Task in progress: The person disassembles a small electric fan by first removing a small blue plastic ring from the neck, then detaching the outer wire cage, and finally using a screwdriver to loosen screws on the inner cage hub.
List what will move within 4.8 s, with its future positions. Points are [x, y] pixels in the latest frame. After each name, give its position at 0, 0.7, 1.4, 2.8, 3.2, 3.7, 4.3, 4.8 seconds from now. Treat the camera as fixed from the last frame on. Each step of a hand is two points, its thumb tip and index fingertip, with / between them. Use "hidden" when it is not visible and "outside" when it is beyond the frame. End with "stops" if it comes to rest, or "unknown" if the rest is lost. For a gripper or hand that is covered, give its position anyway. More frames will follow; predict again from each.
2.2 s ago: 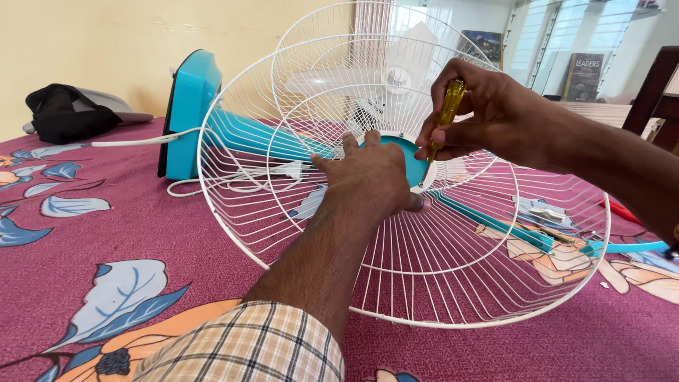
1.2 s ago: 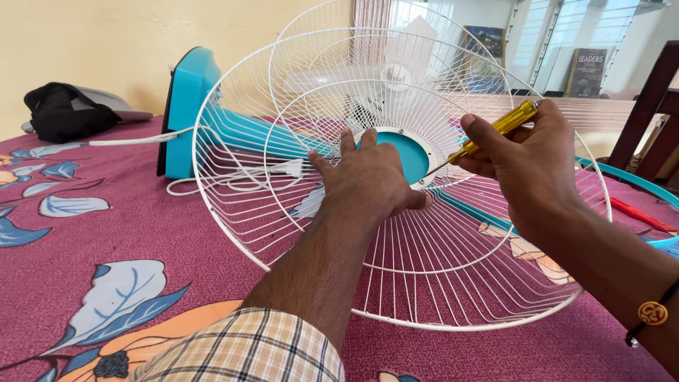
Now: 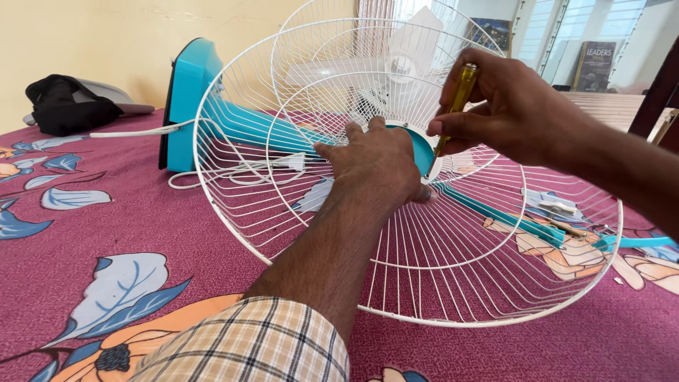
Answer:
yellow-handled screwdriver: [453, 112] [508, 116] [490, 128] [515, 101] [492, 121] [485, 125] stops
left hand: [435, 204]/[393, 145] [441, 197]/[389, 134] [380, 144]/[371, 115] [374, 134]/[366, 108] [376, 129]/[365, 100] [379, 127]/[366, 99] stops
right hand: [436, 123]/[451, 107] [509, 99]/[532, 99] [476, 116]/[516, 112] [507, 88]/[523, 90] [473, 110]/[515, 106] [466, 117]/[506, 107] [458, 118]/[507, 106] [459, 120]/[506, 103]

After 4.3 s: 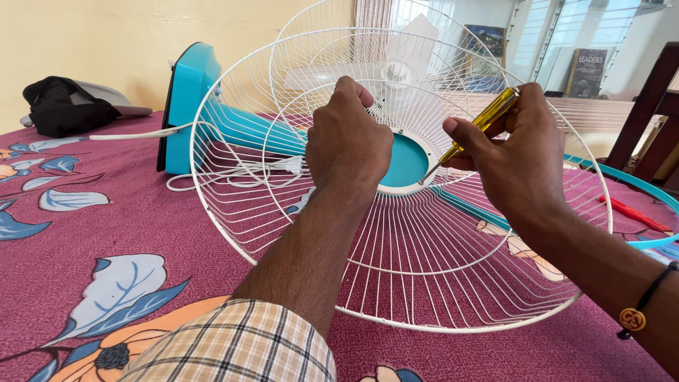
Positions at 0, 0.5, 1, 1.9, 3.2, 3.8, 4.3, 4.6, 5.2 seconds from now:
yellow-handled screwdriver: [473, 131] [472, 132] [470, 130] [488, 132] [478, 132] [495, 132] [482, 136] stops
right hand: [449, 124]/[495, 113] [450, 126]/[494, 111] [456, 137]/[474, 84] [500, 111]/[519, 111] [475, 125]/[495, 100] [493, 110]/[526, 108] [474, 121]/[509, 111] [473, 124]/[509, 112] [467, 124]/[508, 109]

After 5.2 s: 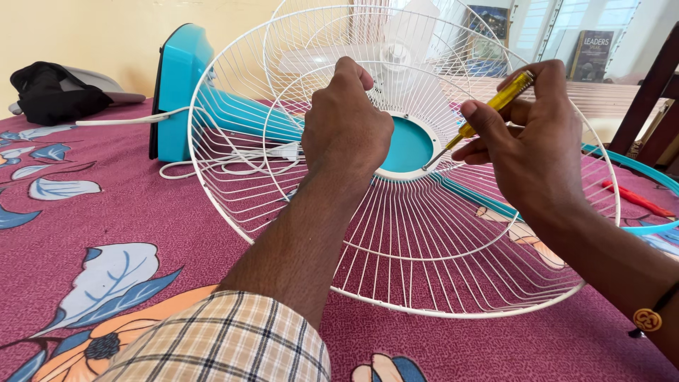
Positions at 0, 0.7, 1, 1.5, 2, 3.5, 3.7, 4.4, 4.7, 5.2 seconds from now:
yellow-handled screwdriver: [482, 117] [482, 117] [482, 116] [478, 112] [493, 106] [480, 117] stops
right hand: [469, 105]/[513, 88] [468, 104]/[510, 85] [467, 104]/[508, 85] [466, 108]/[494, 65] [492, 97]/[520, 64] [475, 110]/[500, 65] [487, 107]/[508, 47] [481, 100]/[516, 92] [475, 108]/[505, 97] [474, 108]/[497, 89]

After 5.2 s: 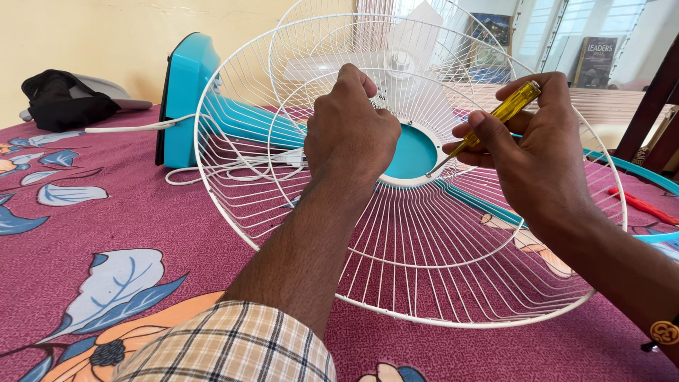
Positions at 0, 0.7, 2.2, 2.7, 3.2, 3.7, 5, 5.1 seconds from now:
left hand: [380, 115]/[364, 94] [382, 116]/[365, 93] [371, 100]/[354, 72] [372, 103]/[356, 76] [375, 107]/[358, 80] [374, 104]/[355, 80] [375, 108]/[361, 88] [376, 107]/[362, 87]
right hand: [479, 115]/[502, 96] [479, 116]/[501, 87] [477, 117]/[527, 100] [474, 118]/[526, 99] [490, 125]/[507, 65] [480, 113]/[515, 91] [492, 110]/[523, 97] [489, 112]/[522, 99]

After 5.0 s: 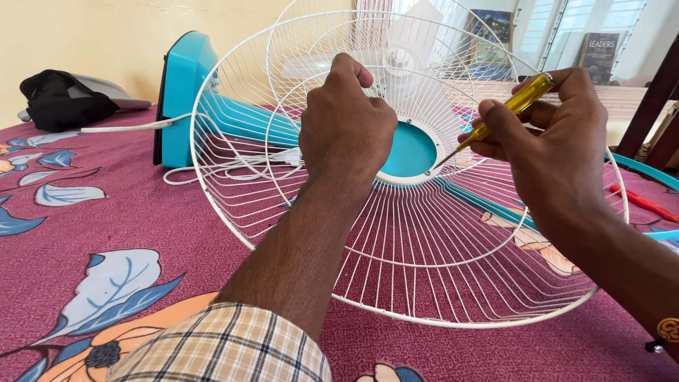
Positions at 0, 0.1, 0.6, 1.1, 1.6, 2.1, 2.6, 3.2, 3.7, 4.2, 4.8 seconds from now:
yellow-handled screwdriver: [495, 119] [495, 121] [491, 119] [494, 113] [505, 111] [509, 130] [480, 161] [475, 173] [497, 220] [478, 247] [478, 247]
right hand: [494, 106]/[526, 92] [490, 107]/[525, 94] [481, 111]/[516, 93] [490, 129]/[505, 63] [515, 117]/[515, 92] [492, 122]/[525, 116] [478, 172]/[477, 146] [463, 180]/[472, 148] [456, 180]/[473, 145] [452, 174]/[463, 149] [435, 177]/[433, 154]

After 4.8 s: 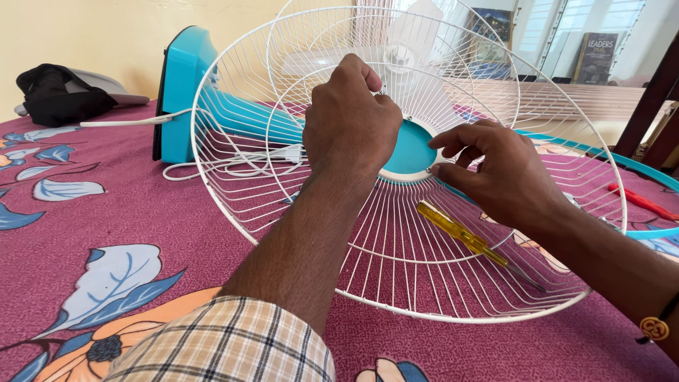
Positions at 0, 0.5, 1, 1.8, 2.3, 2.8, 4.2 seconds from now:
right hand: [436, 175]/[434, 151] [434, 178]/[431, 171] [433, 171]/[436, 171] [431, 177]/[427, 174] [434, 170]/[434, 169] [437, 168]/[434, 168] [450, 140]/[445, 157]

